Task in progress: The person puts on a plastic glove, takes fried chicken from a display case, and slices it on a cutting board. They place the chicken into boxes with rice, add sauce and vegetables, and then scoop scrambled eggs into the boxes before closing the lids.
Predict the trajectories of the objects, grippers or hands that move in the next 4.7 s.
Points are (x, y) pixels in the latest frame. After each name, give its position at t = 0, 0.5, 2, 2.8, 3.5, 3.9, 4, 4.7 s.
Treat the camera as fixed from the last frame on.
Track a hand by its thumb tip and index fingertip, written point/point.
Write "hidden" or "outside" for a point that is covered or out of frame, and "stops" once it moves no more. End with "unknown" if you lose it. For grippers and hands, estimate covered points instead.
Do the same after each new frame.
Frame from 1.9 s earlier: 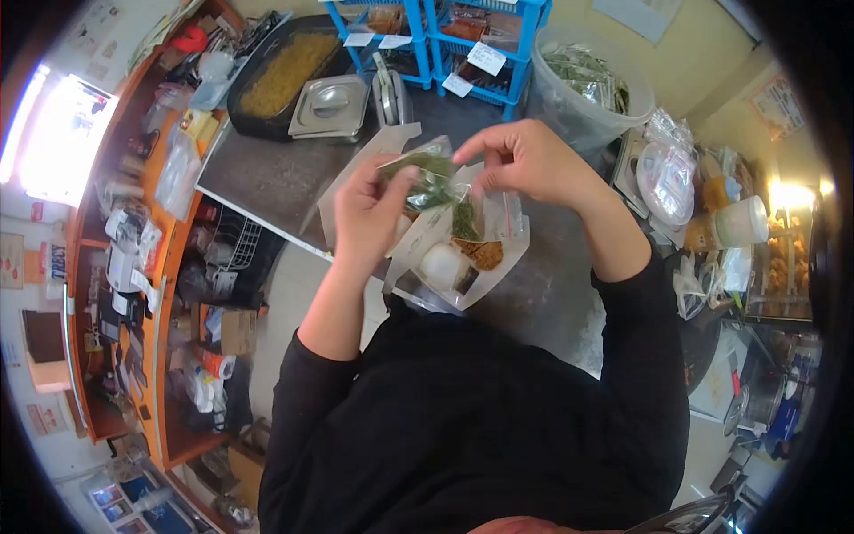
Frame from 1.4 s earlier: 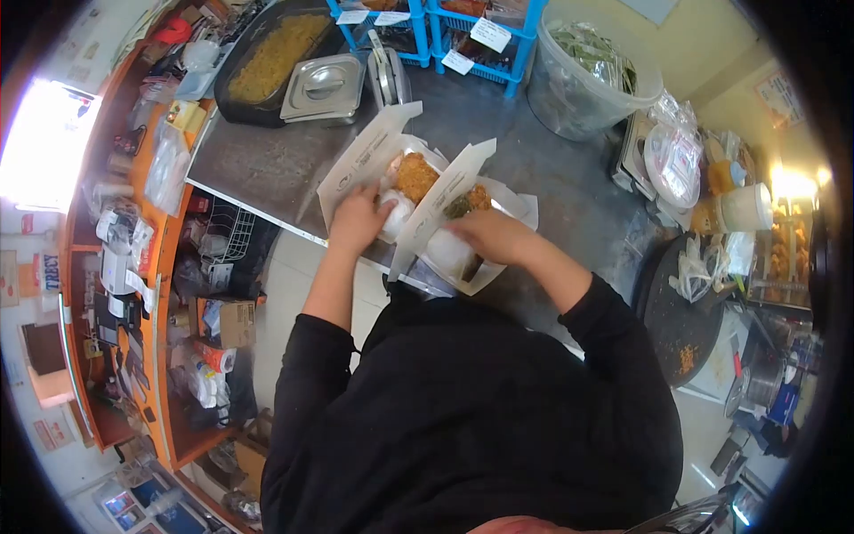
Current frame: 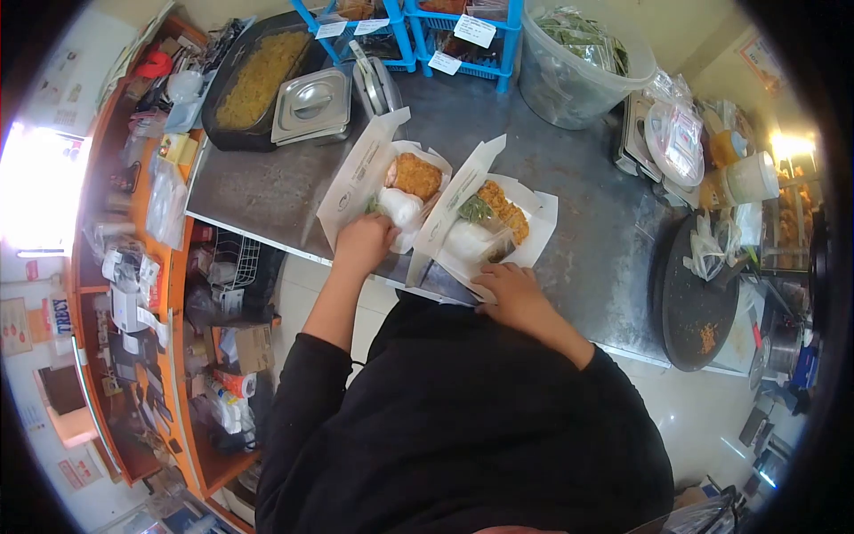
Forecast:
paper takeout box with chicken and rice: (487, 227) (489, 231) (483, 245) (466, 261) stops
square steel pan lid: (312, 103) (312, 103) (312, 103) (312, 103) (270, 125) (268, 201) (271, 194) (275, 192)
black plastic scoop: hidden hidden hidden hidden hidden (284, 115) (298, 114) (299, 89)
left hand: (395, 235)/(388, 231) (371, 269)/(362, 267) (439, 268)/(442, 277) (348, 278)/(348, 290) (255, 135)/(260, 118) (257, 205)/(264, 191) (260, 194)/(265, 179) (235, 136)/(235, 139)
right hand: (488, 304)/(480, 281) (534, 258)/(543, 246) (534, 242)/(540, 257) (578, 214)/(574, 208) (234, 119)/(232, 109) (297, 118)/(316, 116) (304, 124)/(328, 108) (320, 99)/(322, 101)

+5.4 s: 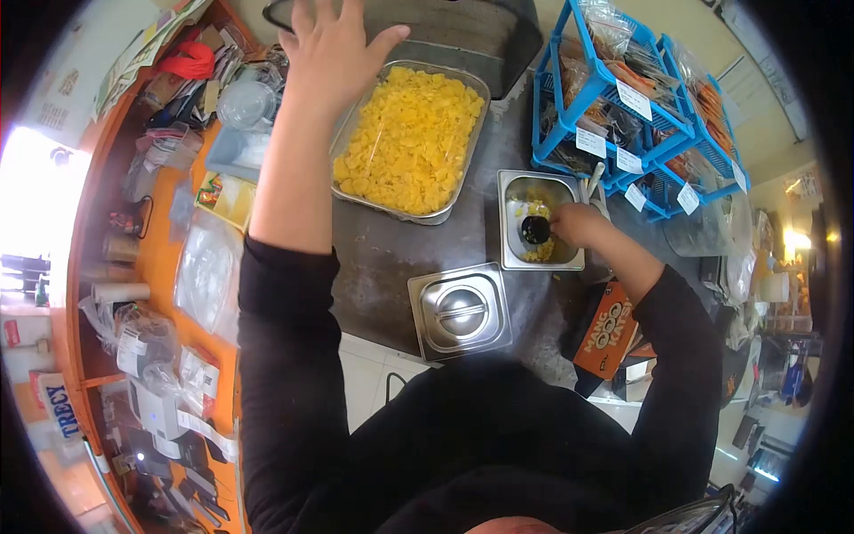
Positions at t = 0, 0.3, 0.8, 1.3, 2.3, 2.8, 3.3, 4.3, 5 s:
dark tinted plastic tray cover: (434, 29) (435, 31) (435, 35) (434, 49) stops
left hand: (380, 34)/outside outside (402, 140)/(400, 118) (411, 198)/(410, 184) (424, 192)/(411, 166) (421, 189)/(422, 183) (417, 197)/(410, 196) (415, 218)/(402, 224) (405, 238)/(399, 225)
right hand: (558, 228)/(558, 227) (543, 192)/(540, 185) outside (439, 188)/(426, 179) (440, 181)/(438, 174) (432, 182)/(432, 179) (420, 185)/(428, 186) (460, 164)/(457, 162) (503, 187)/(495, 185)

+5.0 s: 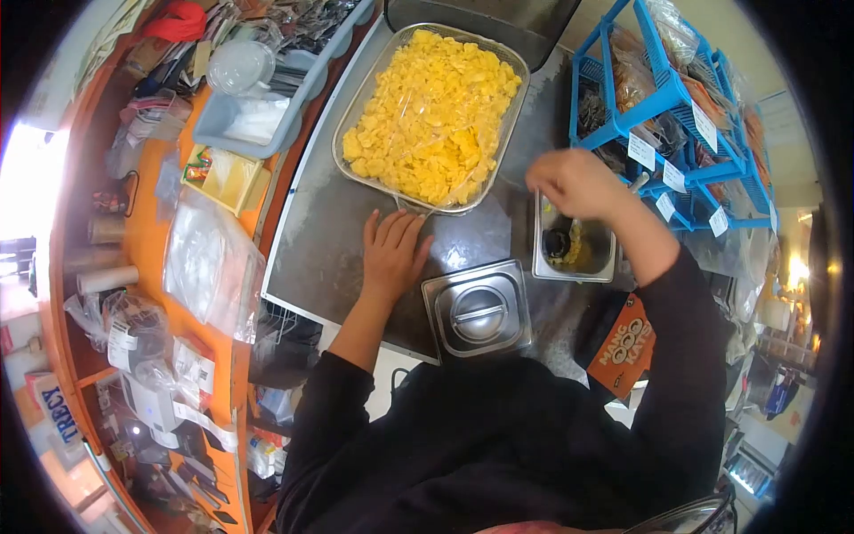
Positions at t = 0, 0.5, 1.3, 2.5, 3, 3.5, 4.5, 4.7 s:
black plastic scoop: (558, 240) (557, 223) (444, 165) (436, 167) (443, 167) (452, 173) (582, 180) (578, 212)
left hand: (428, 235)/(422, 220) (441, 220)/(432, 202) (413, 194)/(397, 194) (391, 187)/(402, 196) (417, 195)/(413, 196) (424, 196)/(417, 194) (561, 199)/(553, 182) (552, 215)/(551, 206)
right hand: (546, 189)/(537, 185) (584, 220)/(579, 211) (468, 175)/(469, 170) (437, 166)/(456, 175) (449, 173)/(459, 172) (466, 175)/(454, 165) (588, 194)/(582, 171) (604, 240)/(597, 220)

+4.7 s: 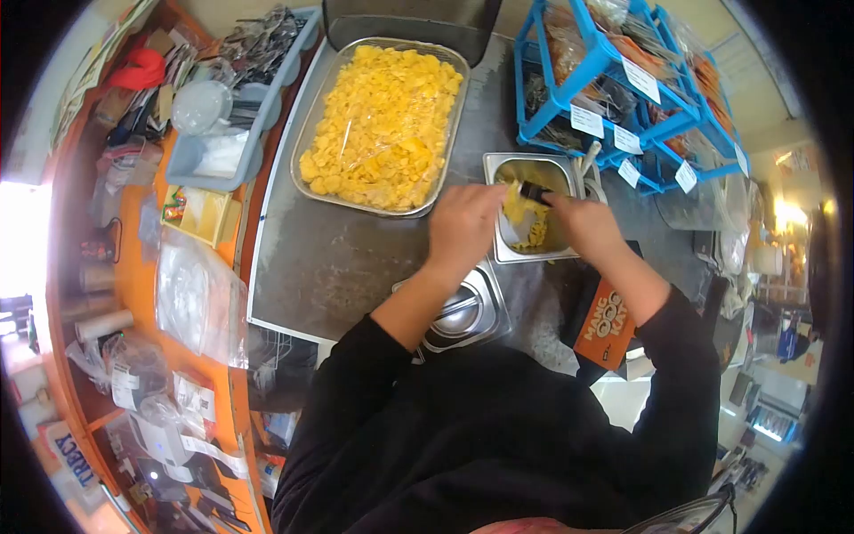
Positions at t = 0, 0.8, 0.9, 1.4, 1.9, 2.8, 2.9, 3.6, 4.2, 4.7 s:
black plastic scoop: (532, 192) (369, 169) (378, 174) (401, 183) (406, 172) (545, 176) (547, 172) (386, 157) (373, 184) (395, 180)
left hand: (499, 199)/(496, 190) (360, 204)/(371, 216) (359, 203)/(371, 215) (374, 209)/(374, 227) (375, 193)/(368, 207) (361, 200)/(363, 211) (358, 200)/(352, 208) (368, 200)/(364, 198) (363, 205)/(366, 202) (365, 205)/(338, 208)
right hand: (564, 215)/(553, 197) (398, 185)/(397, 182) (403, 184)/(402, 182) (408, 180)/(402, 180) (412, 167)/(406, 167) (569, 194)/(561, 180) (568, 183)/(563, 172) (401, 177)/(400, 176) (399, 184)/(389, 182) (406, 171)/(399, 171)

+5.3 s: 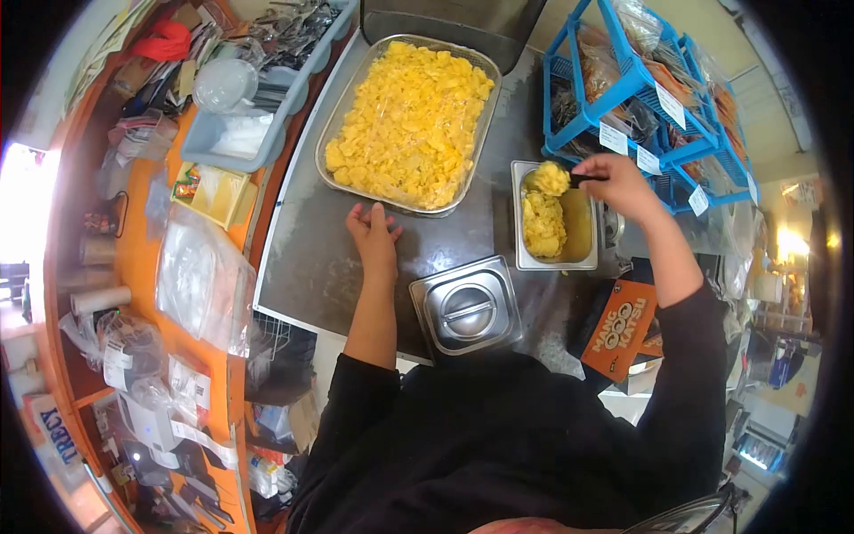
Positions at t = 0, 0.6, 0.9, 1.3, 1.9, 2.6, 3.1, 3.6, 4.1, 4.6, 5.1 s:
black plastic scoop: (562, 178) (469, 154) (383, 167) (408, 181) (429, 154) (555, 202) (441, 164) (418, 151) (398, 171) (424, 186) (403, 175)
left hand: (379, 203)/(362, 205) (392, 195)/(383, 189) (390, 195)/(383, 185) (389, 195)/(384, 184) (393, 195)/(383, 183) (393, 196)/(386, 186) (389, 167)/(382, 147) (397, 150)/(395, 149) (383, 200)/(361, 195) (385, 192)/(388, 200) (388, 191)/(387, 200)
right hand: (575, 185)/(570, 175) (504, 167)/(491, 154) (413, 184)/(399, 182) (434, 179)/(422, 181) (437, 150)/(429, 150) (589, 223)/(576, 210) (473, 173)/(461, 165) (433, 175)/(436, 175) (421, 173)/(425, 173) (448, 176)/(450, 176) (421, 178)/(416, 174)

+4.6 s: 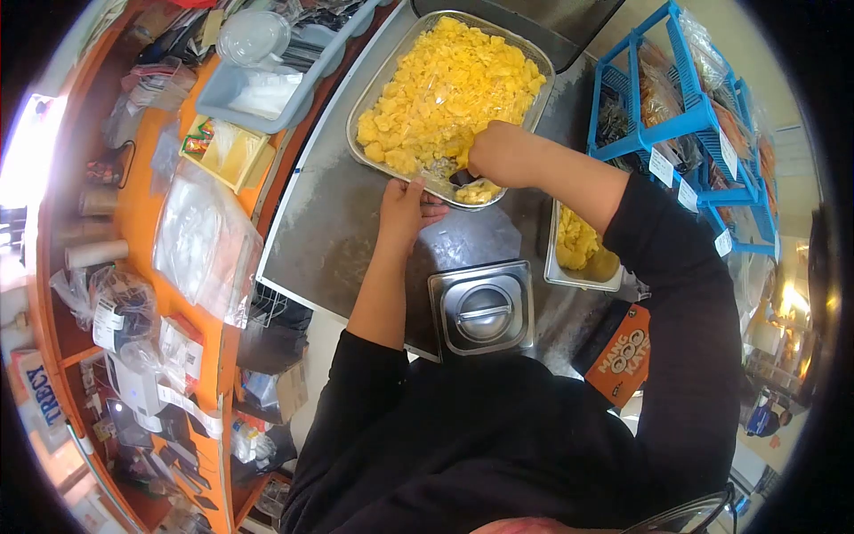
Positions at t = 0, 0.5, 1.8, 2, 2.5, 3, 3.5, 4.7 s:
black plastic scoop: (462, 176) (439, 160) (564, 176) (471, 150) (443, 152) (444, 169) (463, 155) (487, 147)
left hand: (419, 176)/(420, 185) (423, 176)/(419, 184) (408, 171)/(380, 172) (409, 171)/(378, 171) (411, 170)/(383, 169) (411, 171)/(382, 168) (410, 172)/(380, 169) (434, 198)/(382, 168)
right hand: (490, 171)/(491, 171) (459, 167)/(453, 162) (589, 201)/(585, 189) (496, 179)/(497, 175) (452, 181)/(454, 177) (473, 184)/(462, 176) (489, 159)/(483, 160) (499, 184)/(499, 180)

